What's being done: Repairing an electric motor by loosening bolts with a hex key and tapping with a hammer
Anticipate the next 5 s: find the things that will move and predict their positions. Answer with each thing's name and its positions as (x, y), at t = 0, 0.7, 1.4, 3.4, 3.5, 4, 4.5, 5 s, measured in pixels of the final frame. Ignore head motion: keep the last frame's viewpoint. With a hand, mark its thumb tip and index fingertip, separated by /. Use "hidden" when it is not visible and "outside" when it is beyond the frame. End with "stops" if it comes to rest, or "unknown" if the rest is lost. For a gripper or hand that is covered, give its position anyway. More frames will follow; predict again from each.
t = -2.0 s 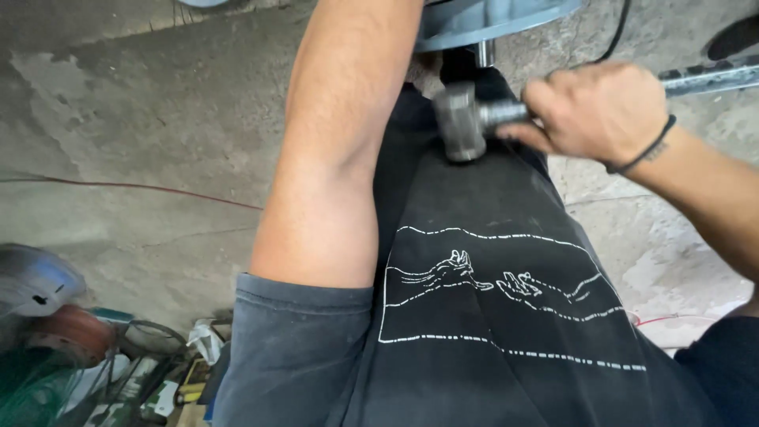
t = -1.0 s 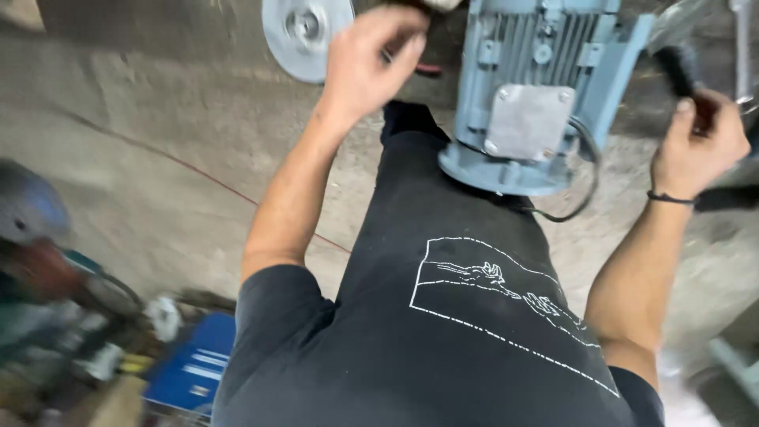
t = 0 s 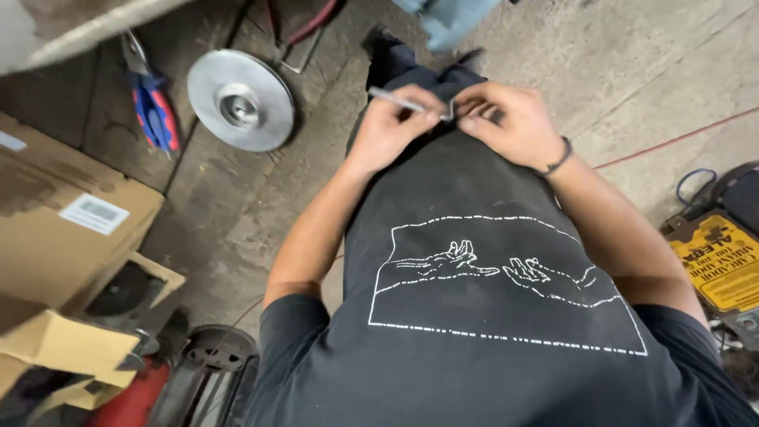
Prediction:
silver L-shaped hex key: (413, 104) (474, 60) (476, 61) (478, 63) (469, 71) (470, 69) (473, 64) (465, 62)
left hand: (435, 114)/(436, 115) (448, 45)/(463, 47) (454, 44)/(476, 41) (462, 50)/(484, 54) (459, 52)/(480, 56) (456, 49)/(478, 59) (460, 51)/(484, 51) (453, 43)/(473, 41)
right hand: (461, 122)/(463, 98) (493, 75)/(491, 87) (486, 78)/(481, 83) (499, 45)/(486, 82) (493, 56)/(482, 71) (490, 71)/(481, 111) (501, 45)/(480, 78) (462, 69)/(483, 55)

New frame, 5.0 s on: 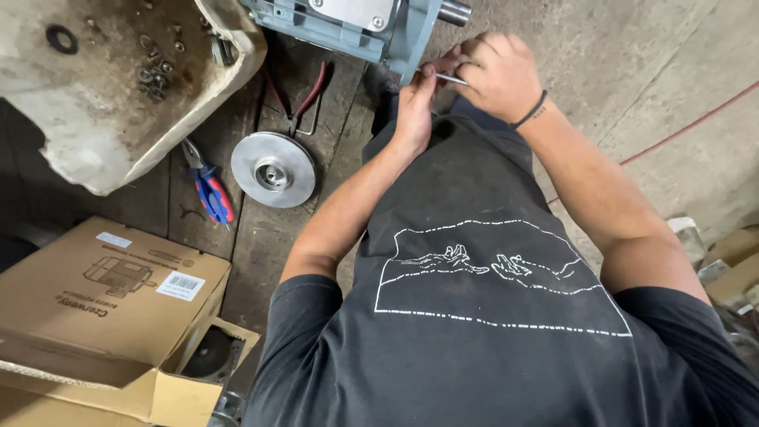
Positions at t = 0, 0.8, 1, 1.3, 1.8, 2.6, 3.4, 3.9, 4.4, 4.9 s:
silver L-shaped hex key: (448, 78) (455, 75) (447, 74) (446, 75) (490, 42) outside outside outside outside outside
left hand: (433, 67)/(453, 59) (431, 60)/(455, 49) (428, 58)/(453, 55) (433, 58)/(459, 54) (486, 55)/(505, 48) outside outside outside outside outside
right hand: (445, 84)/(463, 67) (454, 74)/(456, 102) (463, 78)/(479, 96) (459, 76)/(459, 110) (517, 58)/(507, 86) outside outside outside outside outside

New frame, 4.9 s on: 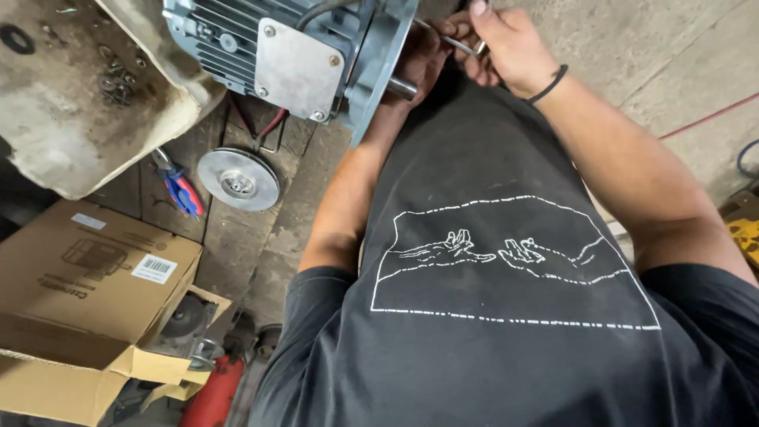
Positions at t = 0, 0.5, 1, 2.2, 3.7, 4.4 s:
silver L-shaped hex key: (457, 44) (454, 45) (461, 44) (442, 103) (445, 121) (446, 113)
left hand: (439, 40)/(447, 37) (435, 38)/(456, 24) (441, 35)/(443, 38) (416, 123)/(436, 90) (424, 114)/(444, 109) (416, 113)/(442, 106)
right hand: (469, 11)/(451, 33) (444, 54)/(458, 62) (465, 57)/(494, 64) (476, 123)/(467, 142) (454, 135)/(461, 115) (467, 129)/(462, 123)

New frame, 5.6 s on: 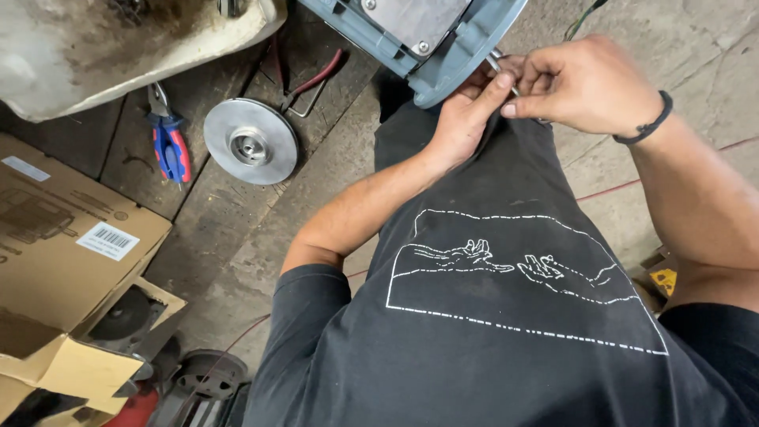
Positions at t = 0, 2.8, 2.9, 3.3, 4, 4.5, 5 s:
silver L-shaped hex key: (512, 88) (504, 124) (510, 122) (480, 140) (566, 157) (546, 114) (515, 87)
small steel bolt: hidden hidden hidden (440, 141) (542, 152) hidden hidden
right hand: (508, 103)/(526, 89) (506, 129)/(510, 119) (504, 129)/(507, 118) (487, 149)/(480, 132) (574, 165)/(564, 149) (554, 133)/(549, 118) (519, 84)/(525, 99)

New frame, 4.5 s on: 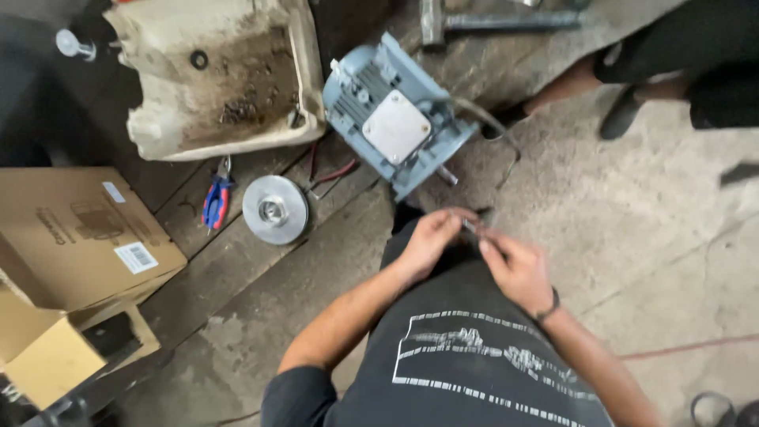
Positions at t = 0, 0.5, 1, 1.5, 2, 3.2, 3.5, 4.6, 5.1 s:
silver L-shaped hex key: (477, 232) (463, 214) (471, 197) (467, 189) (467, 193) (466, 191) (465, 190) (465, 200) (462, 204)
left hand: (464, 223)/(478, 223) (457, 192)/(469, 194) (449, 173)/(466, 171) (446, 173)/(465, 167) (445, 175)/(468, 170) (446, 177)/(473, 183) (445, 177)/(473, 182) (462, 196)/(475, 191) (454, 193)/(469, 194)
right hand: (482, 247)/(480, 236) (465, 212)/(470, 223) (487, 220)/(478, 218) (479, 209)/(473, 204) (474, 209)/(472, 202) (480, 211)/(474, 207) (476, 209)/(469, 204) (482, 209)/(472, 223) (469, 223)/(474, 216)

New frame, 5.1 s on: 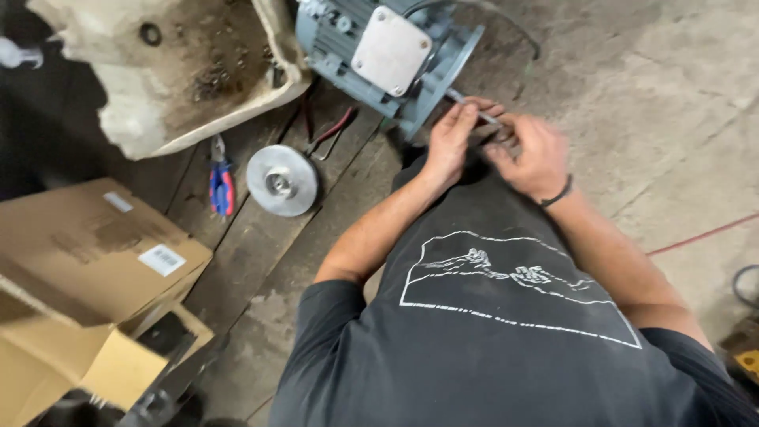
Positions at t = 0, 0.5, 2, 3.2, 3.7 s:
right hand: (496, 135)/(499, 126) (499, 127)/(506, 143) (512, 123)/(512, 115) (503, 134)/(509, 124) (495, 147)/(507, 123)

